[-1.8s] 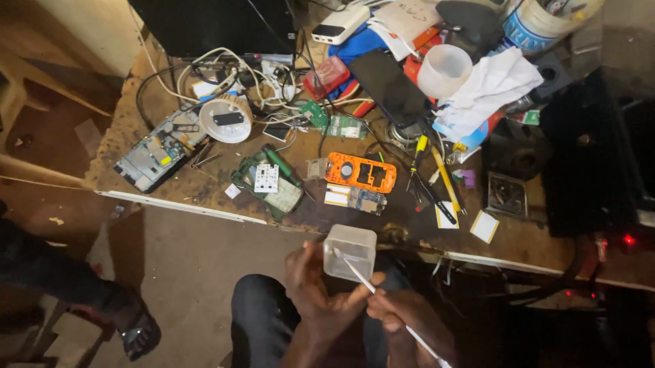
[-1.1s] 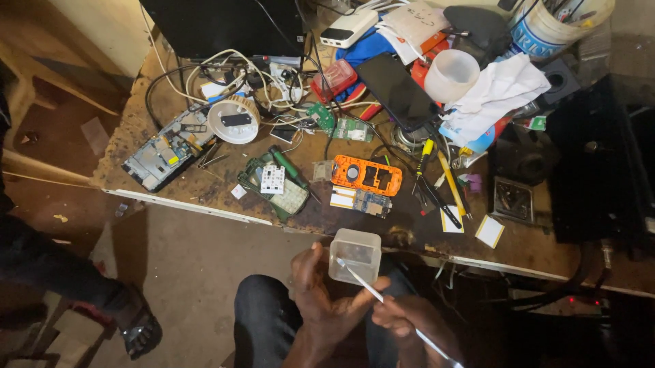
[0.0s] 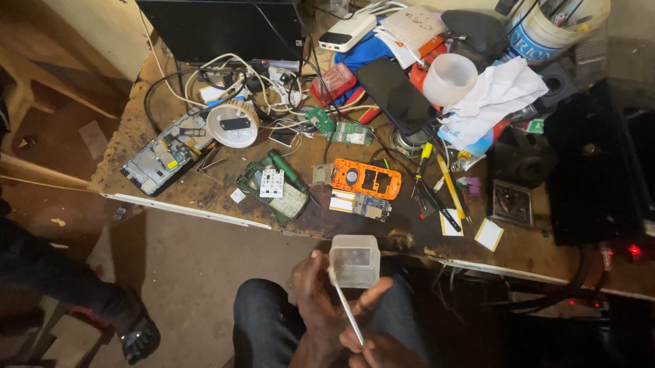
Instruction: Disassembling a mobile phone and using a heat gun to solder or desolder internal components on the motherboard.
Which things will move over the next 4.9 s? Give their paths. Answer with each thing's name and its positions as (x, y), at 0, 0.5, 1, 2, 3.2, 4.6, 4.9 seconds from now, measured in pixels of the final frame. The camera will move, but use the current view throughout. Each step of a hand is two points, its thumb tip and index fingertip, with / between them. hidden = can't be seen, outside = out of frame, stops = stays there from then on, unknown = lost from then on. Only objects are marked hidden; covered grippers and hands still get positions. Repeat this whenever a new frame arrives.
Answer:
small clear plastic container: (354, 261) (298, 163) (293, 142) stops
thin metal rod tool: (351, 319) (423, 294) (397, 268) (376, 258) (380, 264) (392, 155) (384, 138)
left hand: (386, 284)/(315, 257) (316, 176)/(276, 153) (341, 208)/(353, 189) (357, 223)/(363, 201) (357, 221)/(363, 199) (356, 218)/(354, 198) (358, 218)/(353, 197)
right hand: (361, 334)/(362, 350) (428, 312)/(428, 294) (395, 283)/(392, 262) (375, 283)/(374, 261) (376, 288)/(377, 264) (398, 183)/(388, 165) (411, 179)/(401, 158)

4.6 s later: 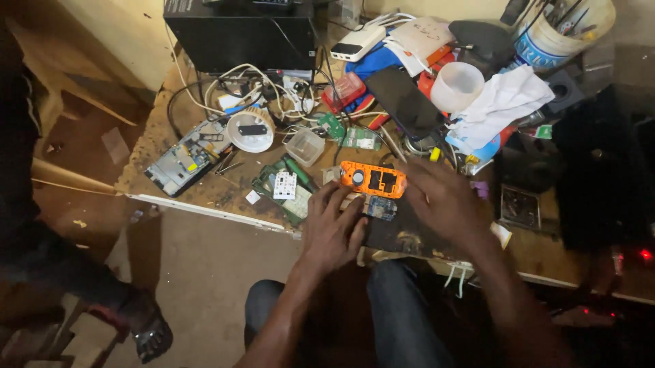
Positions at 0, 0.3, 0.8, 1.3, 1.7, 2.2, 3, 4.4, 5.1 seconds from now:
thin metal rod tool: (401, 158) (393, 143) stops
black heat gun with hose: hidden hidden outside outside outside outside (433, 175) (374, 184) (366, 202)
left hand: (365, 218)/(364, 199) (367, 218)/(363, 198) (380, 224)/(366, 196) (380, 227)/(358, 194) (377, 227)/(355, 194) (362, 226)/(357, 200) (360, 226)/(356, 206) (366, 271)/(368, 252) (362, 260)/(366, 252)
right hand: (406, 184)/(397, 168) (420, 182)/(409, 161) outside outside outside outside (448, 160)/(456, 147) (396, 178)/(408, 173) (386, 184)/(405, 170)

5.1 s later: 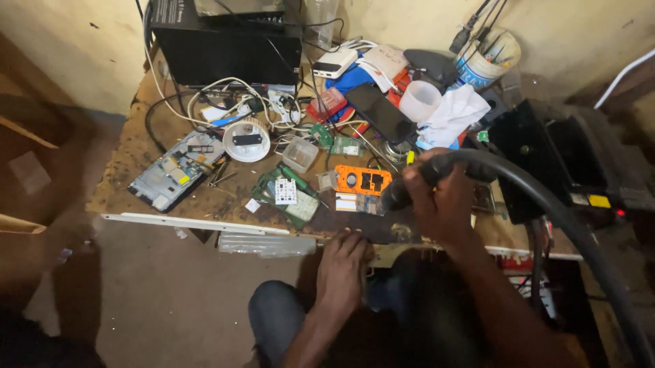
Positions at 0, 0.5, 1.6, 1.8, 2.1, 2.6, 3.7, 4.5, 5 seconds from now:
black heat gun with hose: (413, 182) (408, 188) (418, 178) (429, 185) (432, 179) (433, 164) stops
left hand: (370, 252)/(370, 245) (366, 252)/(369, 242) (372, 261)/(369, 246) (372, 265)/(369, 247) (369, 268)/(369, 254) (370, 256)/(369, 246) (385, 277)/(384, 269) (385, 281)/(382, 275) (385, 282)/(381, 278)
right hand: (409, 172)/(421, 160) (406, 174)/(415, 166) (420, 163)/(429, 152) (425, 174)/(429, 171) (423, 170)/(432, 170) (417, 168)/(422, 162) (415, 179)/(419, 170) (421, 173)/(423, 165) (420, 173)/(421, 166)

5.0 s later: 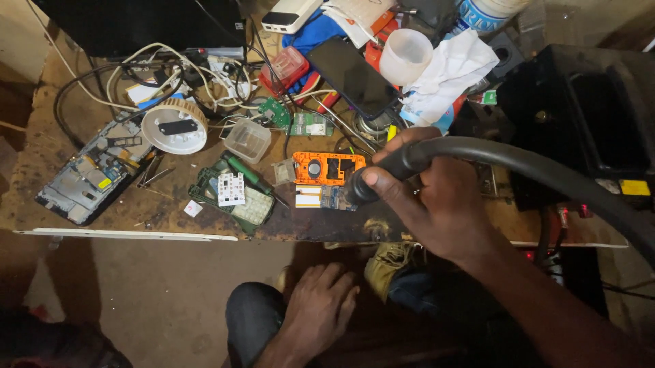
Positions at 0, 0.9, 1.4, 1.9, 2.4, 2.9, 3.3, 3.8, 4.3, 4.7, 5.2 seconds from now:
black heat gun with hose: (385, 173) (387, 171) (389, 171) (395, 168) (389, 156) (387, 160) (384, 162) (383, 163) (382, 166) (386, 169) (386, 171)
left hand: (355, 289)/(353, 282) (354, 290)/(354, 281) (355, 291)/(354, 279) (355, 289)/(351, 282) (346, 281)/(341, 273) (347, 282)/(342, 272) (347, 284)/(342, 273) stops
right hand: (374, 175)/(380, 161) (377, 171)/(384, 160) (378, 173)/(386, 159) (386, 163)/(392, 152) (391, 149)/(393, 141) (383, 157)/(397, 142) (378, 163)/(395, 138) (377, 165)/(394, 141) (377, 166)/(391, 144) (382, 167)/(394, 147) (383, 167)/(393, 151)

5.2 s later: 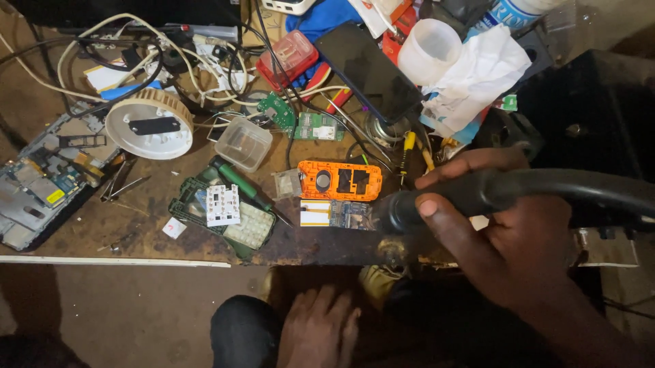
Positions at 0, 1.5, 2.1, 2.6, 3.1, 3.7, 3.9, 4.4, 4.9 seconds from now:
black heat gun with hose: (432, 203) (427, 203) (423, 191) (419, 192) (417, 191) (424, 197) (424, 199) (423, 202) (417, 204)
right hand: (429, 199)/(442, 179) (423, 202)/(437, 177) (425, 193)/(427, 173) (419, 189)/(431, 168) (418, 190)/(428, 168) (420, 195)/(424, 178) (420, 197)/(424, 179) (419, 200)/(423, 181) (414, 203)/(427, 177)

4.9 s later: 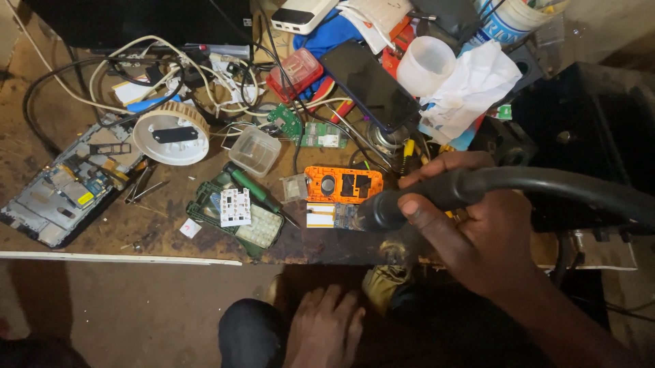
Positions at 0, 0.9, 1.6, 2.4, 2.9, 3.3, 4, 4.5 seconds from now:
black heat gun with hose: (412, 201) (418, 198) (420, 200) (420, 200) (421, 199) (421, 200) (422, 201) (426, 201)
right hand: (410, 201)/(421, 177) (415, 198)/(411, 189) (414, 201)/(413, 185) (415, 201)/(414, 185) (415, 199)/(417, 183) (414, 198)/(421, 180) (414, 199)/(425, 177) (415, 199)/(430, 178)

